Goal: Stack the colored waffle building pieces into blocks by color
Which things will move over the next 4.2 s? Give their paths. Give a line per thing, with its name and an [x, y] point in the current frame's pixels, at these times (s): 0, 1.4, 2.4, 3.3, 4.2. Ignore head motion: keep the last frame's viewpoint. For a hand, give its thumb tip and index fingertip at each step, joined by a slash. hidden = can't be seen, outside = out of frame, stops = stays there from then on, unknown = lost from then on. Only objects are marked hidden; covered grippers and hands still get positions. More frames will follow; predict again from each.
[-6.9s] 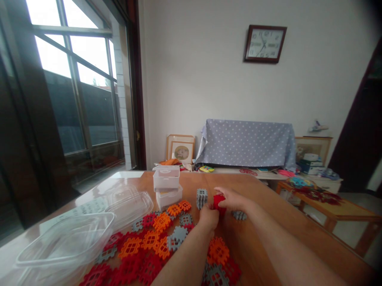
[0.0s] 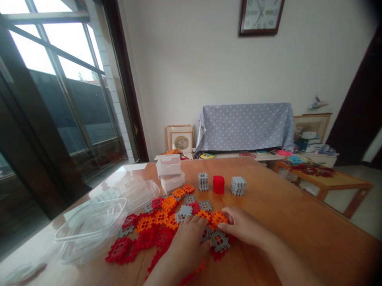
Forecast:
solid gray waffle piece: [184, 213] [185, 210] [206, 214] [239, 174] [238, 177]
left hand: [207, 243]/[211, 227] [186, 214]/[184, 206] [203, 215]/[200, 212] [202, 207]/[199, 211] [202, 206]/[199, 212]

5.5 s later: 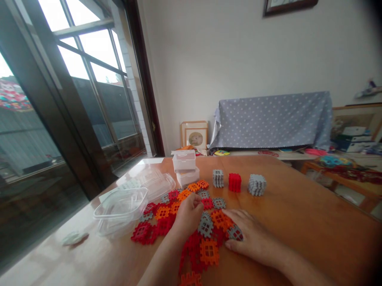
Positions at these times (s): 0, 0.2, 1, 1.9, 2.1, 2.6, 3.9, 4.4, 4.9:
gray windowed waffle piece: [236, 233] [237, 227] [243, 213] [247, 205] [243, 208] [244, 213] [220, 208] [215, 184] [216, 169]
right hand: [228, 243]/[223, 211] [229, 233]/[224, 208] [239, 205]/[234, 199] [248, 205]/[241, 200] [248, 212]/[237, 207] [248, 220]/[241, 201] [230, 217]/[225, 197] [221, 192]/[219, 180] [220, 175]/[219, 168]

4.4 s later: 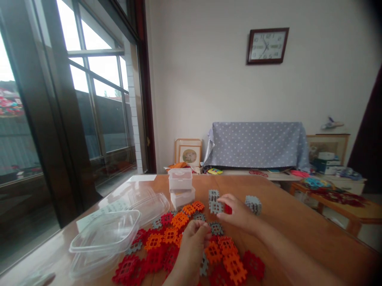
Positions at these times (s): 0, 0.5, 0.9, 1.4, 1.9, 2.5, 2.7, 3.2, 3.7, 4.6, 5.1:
gray windowed waffle piece: [216, 207] [214, 190] [213, 192] [213, 192] [213, 192] [213, 192] [213, 192] [213, 192] hidden hidden hidden
gray windowed waffle piece: [216, 229] [216, 229] [216, 229] [216, 229] [217, 227] [207, 230] [202, 228] [205, 230] [214, 195] [215, 193] [215, 191]
left hand: [208, 224]/[206, 228] [207, 222]/[205, 228] [207, 223]/[206, 229] [207, 223]/[205, 227] [209, 225]/[206, 228] [204, 220]/[206, 223] [201, 225]/[203, 219] [201, 226]/[204, 222] [202, 219]/[201, 223] [205, 221]/[203, 226] [205, 221]/[204, 226]
right hand: [220, 216]/[217, 202] [218, 196]/[216, 188] [217, 196]/[216, 185] [217, 225]/[215, 217] [220, 233]/[220, 224] [211, 234]/[208, 233] [210, 236]/[205, 228] [214, 239]/[205, 221] [218, 202]/[217, 192] [216, 198]/[217, 185] [217, 197]/[218, 184]

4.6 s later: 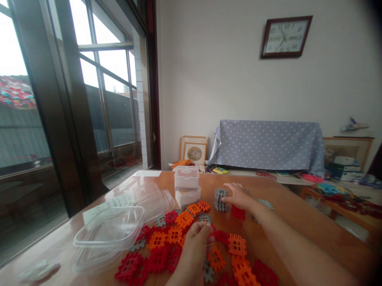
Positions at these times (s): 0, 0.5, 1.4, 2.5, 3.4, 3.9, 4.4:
orange waffle piece: [237, 245] [237, 245] [240, 258] [243, 256] [252, 247] stops
orange waffle piece: [245, 275] [245, 275] [245, 275] [245, 275] [245, 275] outside [235, 253]
left hand: [212, 224]/[209, 229] [212, 224]/[210, 229] [206, 222]/[204, 223] [232, 241]/[226, 238] [237, 255]/[237, 253] outside/[263, 282] [235, 264]/[237, 250]
right hand: [223, 199]/[224, 185] [224, 198]/[225, 184] [244, 255]/[235, 233] [243, 265]/[234, 234] [252, 255]/[249, 243] [264, 276]/[266, 265] outside/[258, 274]

